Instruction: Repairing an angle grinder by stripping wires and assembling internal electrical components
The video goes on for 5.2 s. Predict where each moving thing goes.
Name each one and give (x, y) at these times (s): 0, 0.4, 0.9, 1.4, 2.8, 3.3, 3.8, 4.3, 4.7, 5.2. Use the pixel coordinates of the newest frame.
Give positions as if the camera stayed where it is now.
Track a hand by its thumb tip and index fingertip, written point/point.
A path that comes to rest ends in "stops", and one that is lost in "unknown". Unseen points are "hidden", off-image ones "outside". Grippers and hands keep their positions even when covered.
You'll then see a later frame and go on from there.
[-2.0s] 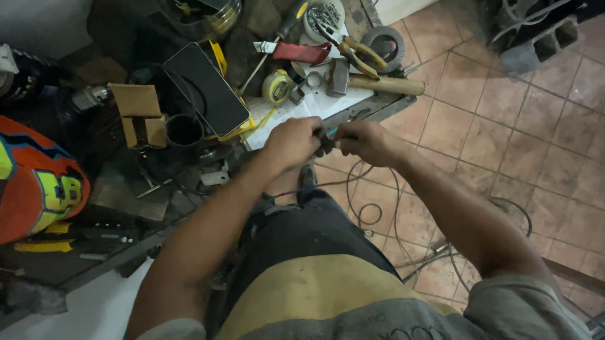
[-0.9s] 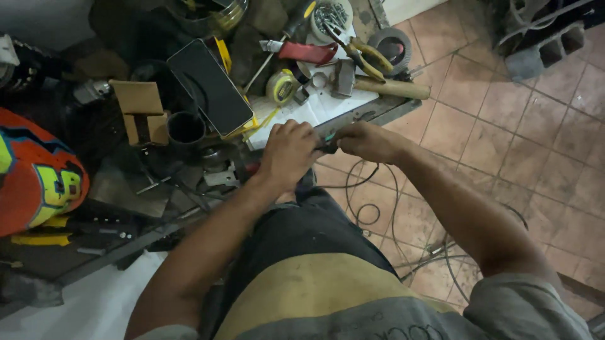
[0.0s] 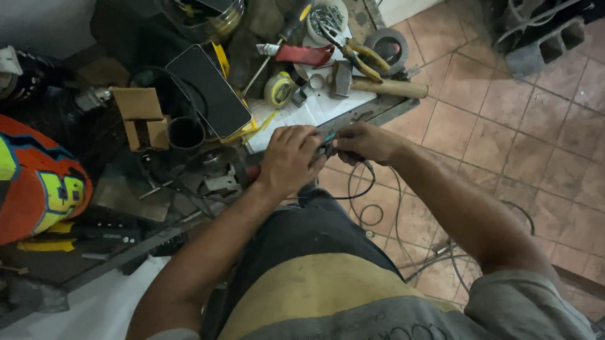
black power cord: (365, 191) (361, 187) (320, 164) (330, 165) (362, 195) (324, 162) (324, 164) (334, 169) (356, 192) (333, 167)
left hand: (328, 156)/(319, 140) (322, 152)/(319, 144) (326, 136)/(321, 141) (318, 150)/(309, 139) (319, 147)/(311, 143) (316, 139)/(314, 133) (319, 141)/(315, 116) (308, 157)/(303, 142) (332, 165)/(305, 141) (314, 136)/(307, 135)
right hand: (326, 143)/(340, 159) (332, 145)/(338, 158) (324, 149)/(332, 146) (328, 148)/(328, 143) (325, 140)/(325, 154) (324, 146)/(323, 143) (321, 148)/(326, 147) (323, 146)/(316, 141) (315, 140)/(326, 151) (327, 147)/(320, 139)

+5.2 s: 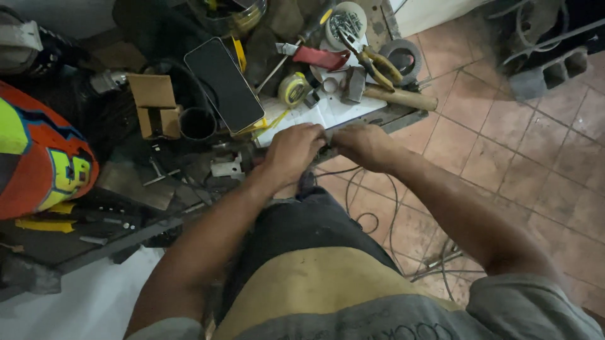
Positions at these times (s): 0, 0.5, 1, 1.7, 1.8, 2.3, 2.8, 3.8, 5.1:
black power cord: (342, 171) (341, 169) (379, 189) (359, 180) (357, 178) (359, 178) (359, 175) (357, 154) (367, 144)
left hand: (327, 138)/(320, 137) (321, 144)/(319, 133) (331, 147)/(315, 134) (317, 140)/(321, 135) (319, 141)/(316, 123) (323, 142)/(323, 132) (328, 145)/(319, 137) (297, 153)/(293, 139) (330, 157)/(325, 154)
right hand: (338, 150)/(332, 142) (334, 142)/(333, 137) (325, 133)/(331, 133) (331, 144)/(337, 143) (332, 142)/(334, 143) (330, 134)/(332, 135) (351, 153)/(351, 132) (365, 139)/(360, 132) (363, 136)/(357, 130)

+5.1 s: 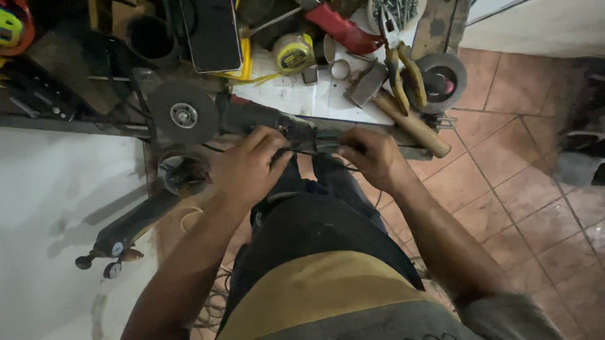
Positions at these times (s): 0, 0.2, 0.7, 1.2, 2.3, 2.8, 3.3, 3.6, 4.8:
black power cord: (338, 159) (336, 155) (371, 188) (385, 189) (385, 213) (381, 201) (332, 170) (329, 164) (278, 188)
left hand: (289, 152)/(285, 147) (290, 151)/(285, 147) (313, 170)/(316, 136) (320, 156)/(315, 145) (333, 179)/(328, 150) (339, 165)/(327, 144) (315, 178)/(314, 158) (295, 159)/(293, 141) (121, 64)/(88, 33)
right hand: (341, 147)/(339, 137) (344, 159)/(343, 140) (363, 161)/(356, 155) (384, 152)/(367, 144) (373, 169)/(371, 190) (374, 170)/(377, 183) (333, 176)/(334, 164) (332, 173)/(334, 162) (317, 159)/(321, 139)

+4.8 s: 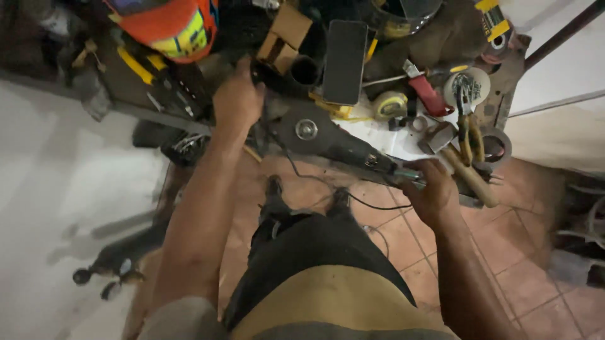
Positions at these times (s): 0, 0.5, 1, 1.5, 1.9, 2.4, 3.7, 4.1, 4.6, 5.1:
black cylindrical grinder housing cover: (303, 73) (303, 73) (310, 33) (307, 117) (337, 247) (347, 296) (402, 297) (385, 219) (396, 230) (387, 230)
black power cord: (364, 202) (299, 186) (325, 40) (272, 219) (404, 255) (452, 323) outside outside (397, 299) (389, 192)
left hand: (262, 84)/(248, 59) (311, 195)/(298, 196) (265, 132)/(278, 111) (270, 163)/(310, 169) (328, 297)/(352, 238) outside/(377, 297) (377, 284)/(376, 258) (403, 251)/(403, 254) (411, 274)/(410, 264) (405, 203)/(399, 210)
right hand: (401, 183)/(408, 166) (402, 105)/(329, 101) (330, 121)/(334, 76) (274, 259)/(269, 235) (388, 320)/(376, 252) outside outside outside (402, 271)/(408, 250) (391, 246)/(403, 227)

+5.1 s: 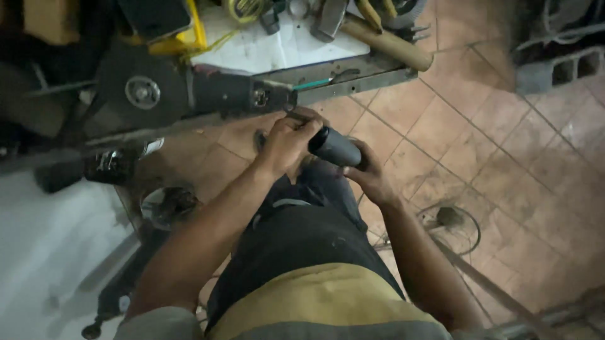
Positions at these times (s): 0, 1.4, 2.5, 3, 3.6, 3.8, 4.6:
angle grinder: (210, 93) (210, 93) (208, 87) (241, 152) (234, 100) (236, 92) (245, 85)
black cylindrical grinder housing cover: (335, 147) (339, 126) (328, 112) (367, 113) (347, 106) stops
black power cord: (301, 115) (414, 136) (368, 148) (393, 130) (372, 148) stops
left hand: (323, 119)/(325, 127) (340, 141)/(346, 102) (257, 112)/(240, 81) (290, 146)/(297, 119) (282, 142)/(275, 104) (282, 119)/(280, 82) (301, 131)/(285, 124)
right hand: (338, 168)/(344, 140) (360, 142)/(359, 127) (354, 120)/(354, 112) (405, 110)/(414, 121) (368, 126)/(362, 79) (359, 125)/(361, 84) (354, 124)/(360, 89)

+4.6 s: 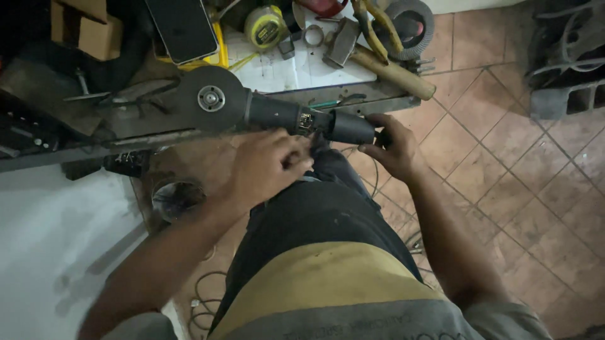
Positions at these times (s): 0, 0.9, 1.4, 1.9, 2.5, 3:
angle grinder: (263, 110) (231, 108) (240, 105) (241, 104) (240, 104) (216, 100)
black cylindrical grinder housing cover: (352, 128) (366, 125) (358, 104) (367, 97) (362, 96) (368, 67)
black power cord: (374, 172) (374, 172) (374, 172) (374, 172) (374, 172) (365, 128)
left hand: (309, 153)/(295, 145) (270, 125)/(278, 92) (323, 108)/(310, 89) (317, 102)/(309, 96) (322, 100)/(312, 88) (256, 110)/(250, 68)
right hand: (359, 147)/(367, 116) (373, 142)/(387, 112) (362, 109)/(376, 87) (368, 110)/(384, 81) (364, 110)/(378, 81) (381, 92)/(401, 58)

